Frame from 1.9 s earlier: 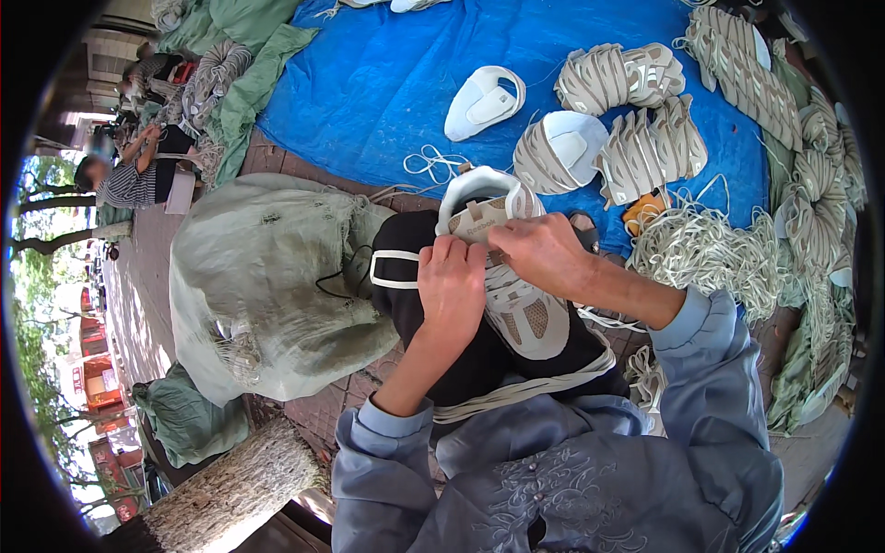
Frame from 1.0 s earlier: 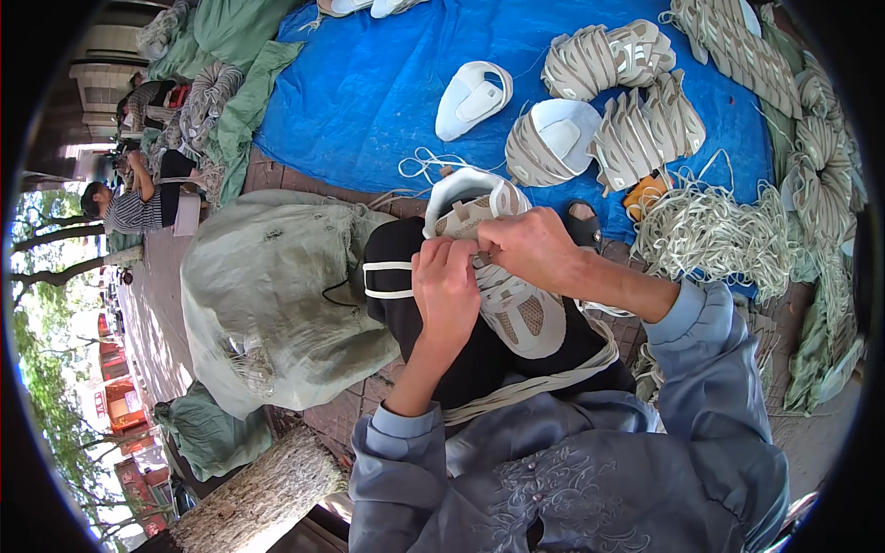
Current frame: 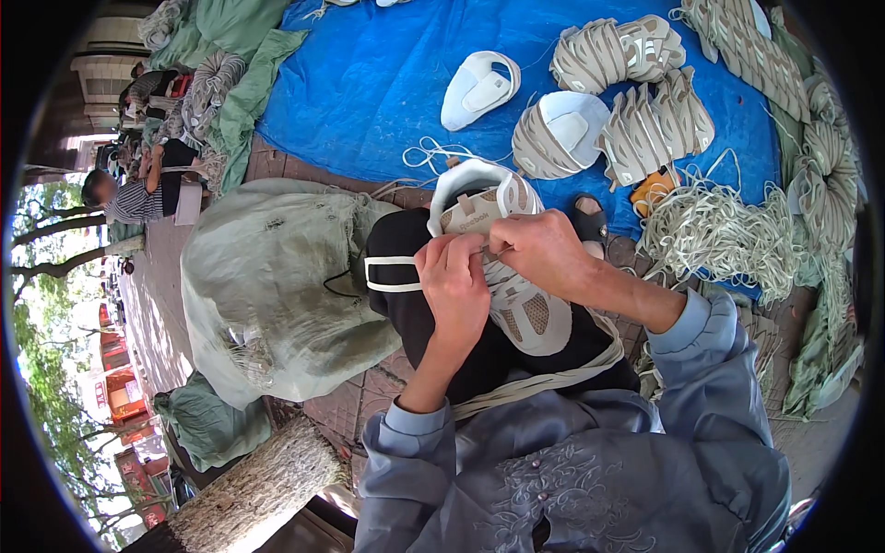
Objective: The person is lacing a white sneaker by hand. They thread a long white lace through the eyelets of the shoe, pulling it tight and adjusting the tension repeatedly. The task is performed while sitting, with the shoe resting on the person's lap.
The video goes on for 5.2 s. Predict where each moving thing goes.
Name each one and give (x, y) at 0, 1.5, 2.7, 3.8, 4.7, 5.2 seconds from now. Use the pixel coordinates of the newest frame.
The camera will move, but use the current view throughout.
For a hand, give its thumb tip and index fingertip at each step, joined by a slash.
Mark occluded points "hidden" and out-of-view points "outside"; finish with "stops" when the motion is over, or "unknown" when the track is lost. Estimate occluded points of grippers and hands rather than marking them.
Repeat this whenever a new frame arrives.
long white shoelace: (494, 270) (471, 279) (499, 266) (496, 251) (478, 254) (489, 255)
left hand: (474, 253)/(478, 243) (506, 293)/(504, 268) (478, 260)/(475, 250) (382, 256)/(383, 247) (180, 364)/(179, 365) (258, 365)/(253, 357)
right hand: (502, 253)/(505, 248) (496, 251)/(489, 241) (488, 233)/(483, 224) (589, 124)/(593, 118) outside outside

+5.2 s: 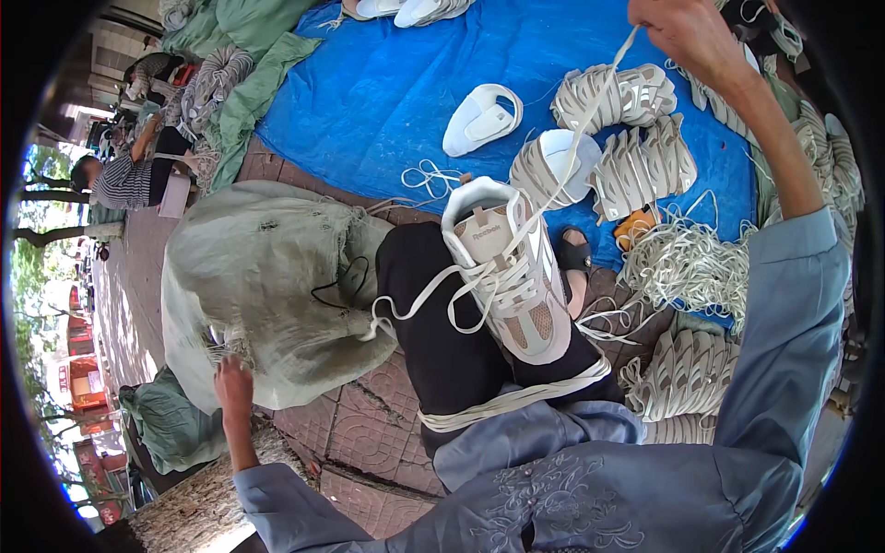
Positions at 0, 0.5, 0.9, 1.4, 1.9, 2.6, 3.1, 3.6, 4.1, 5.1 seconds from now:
long white shoelace: (501, 267) (520, 272) (517, 273) (519, 281) (519, 291) (518, 281) (510, 276) (510, 279) (512, 279) (500, 274)
left hand: (240, 365)/(236, 357) (507, 263)/(520, 248) (492, 268)/(496, 260) (505, 261)/(507, 258) (515, 250)/(518, 244) (506, 267)/(511, 251) (488, 274)/(486, 260) (480, 273)/(478, 268) (483, 264)/(485, 259) (410, 270)/(418, 250)
right hand: (647, 27)/(653, 25) (522, 198)/(500, 198) (554, 232)/(535, 223) (554, 232)/(531, 223) (543, 231)/(524, 219) (527, 266)/(526, 254) (528, 276)/(527, 266) (534, 281)/(538, 275) (535, 272)/(539, 265) (519, 253)/(515, 251)

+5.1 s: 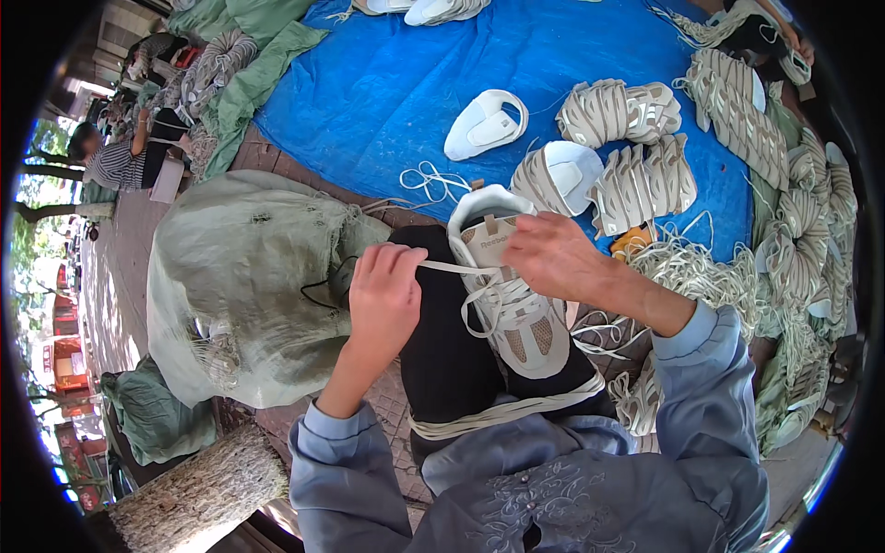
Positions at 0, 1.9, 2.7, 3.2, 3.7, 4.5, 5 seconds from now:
left hand: (411, 276)/(421, 256) (490, 277)/(506, 249) (471, 281)/(474, 269) (428, 298)/(429, 294) (361, 253)/(375, 236) (197, 314)/(201, 310) (455, 277)/(458, 271)
right hand: (523, 265)/(519, 263) (605, 193)/(607, 195) (627, 157)/(627, 158) (653, 152)/(642, 138) (762, 127)/(752, 114) (779, 149)/(774, 142) (484, 277)/(481, 276)

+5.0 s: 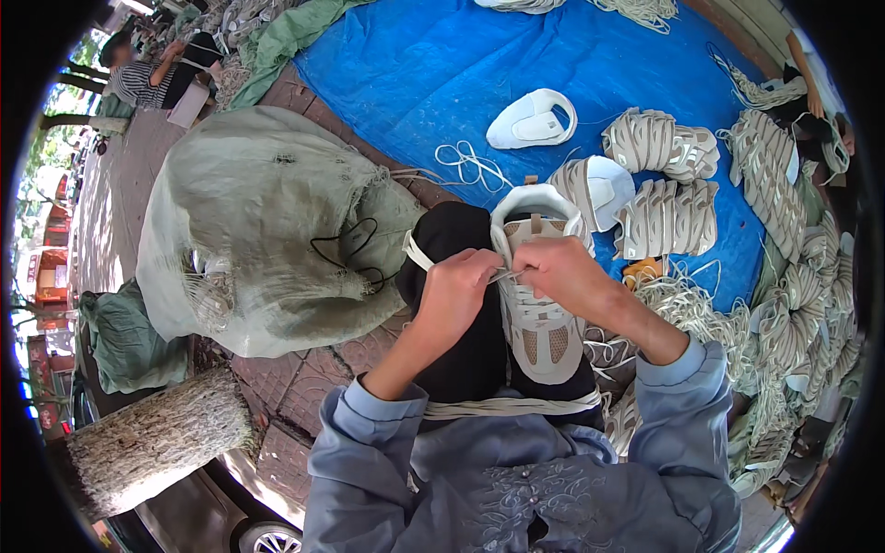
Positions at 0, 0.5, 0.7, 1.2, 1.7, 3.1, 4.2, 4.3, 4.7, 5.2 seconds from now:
long white shoelace: (526, 290) (522, 297) (524, 297) (524, 303) (530, 288) (531, 295) (534, 271) stops
left hand: (492, 265)/(497, 259) (491, 287)/(494, 283) (488, 283)/(490, 279) (491, 284)/(497, 278) (494, 285)/(487, 280) (530, 270)/(524, 272) (404, 234)/(408, 223) (479, 284)/(478, 263) (496, 285)/(496, 285) (489, 272)/(486, 272)
right hand: (521, 272)/(519, 270) (530, 291)/(523, 287) (530, 292)/(523, 288) (529, 295)/(522, 291) (566, 279)/(560, 276) (561, 272)/(570, 264) (730, 165)/(718, 159) (733, 161)/(720, 155) (735, 160)/(721, 155) (761, 162)/(749, 160)

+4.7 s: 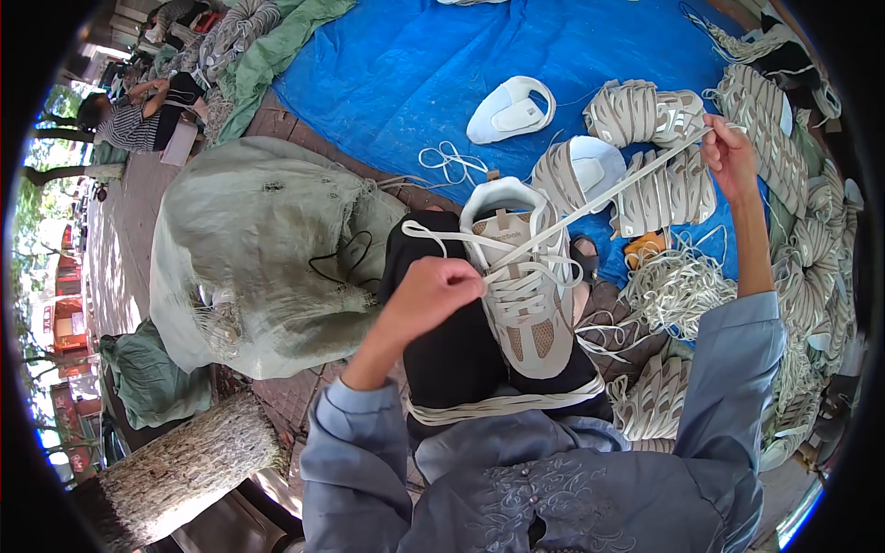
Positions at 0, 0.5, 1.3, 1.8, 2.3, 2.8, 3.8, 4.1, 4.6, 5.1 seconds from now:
left hand: (478, 285)/(478, 285) (470, 273)/(469, 273) (252, 207)/(255, 204) (286, 209)/(291, 206) (332, 209)/(338, 207) (240, 235)/(244, 228) (265, 250)/(269, 243) (233, 266)/(238, 263) (212, 263)/(214, 257) (197, 241)/(198, 236)
right hand: (718, 118)/(702, 115) (747, 116)/(734, 116) (756, 113)/(744, 112) (651, 214)/(640, 207) (562, 258)/(556, 251) (555, 251)/(563, 249) (554, 250)/(554, 244) (543, 260)/(551, 252) (723, 174)/(709, 167) (711, 137)/(711, 143)

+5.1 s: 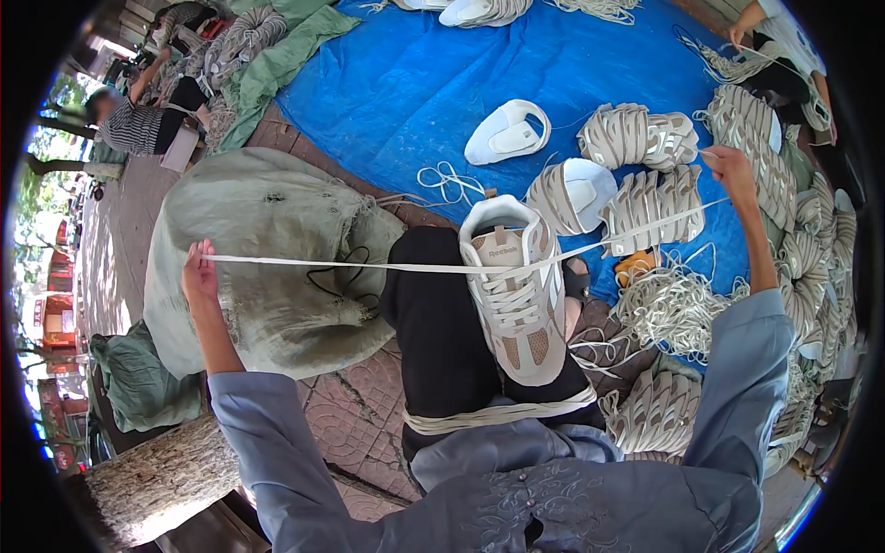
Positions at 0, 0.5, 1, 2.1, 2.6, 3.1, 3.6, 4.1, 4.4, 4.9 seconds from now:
long white shoelace: (510, 278) (505, 287) (502, 296) (499, 306) (511, 295) (508, 292) (511, 299) (507, 299) (511, 280) (509, 271)
left hand: (198, 245)/(199, 241) (448, 255)/(452, 250) (468, 283)/(467, 283) (479, 289)/(482, 271) (482, 284)/(475, 287) (481, 259)/(472, 263) (512, 257)/(512, 255) (512, 270)/(511, 269) (460, 266)/(466, 272) (296, 196)/(307, 185)
right hand: (699, 157)/(699, 162) (508, 277)/(507, 272) (507, 296)/(505, 290) (500, 311)/(499, 307) (534, 285)/(528, 281) (539, 269)/(542, 265) (540, 266)/(548, 267) (534, 276)/(538, 267) (532, 279)/(532, 266) (633, 159)/(620, 163)

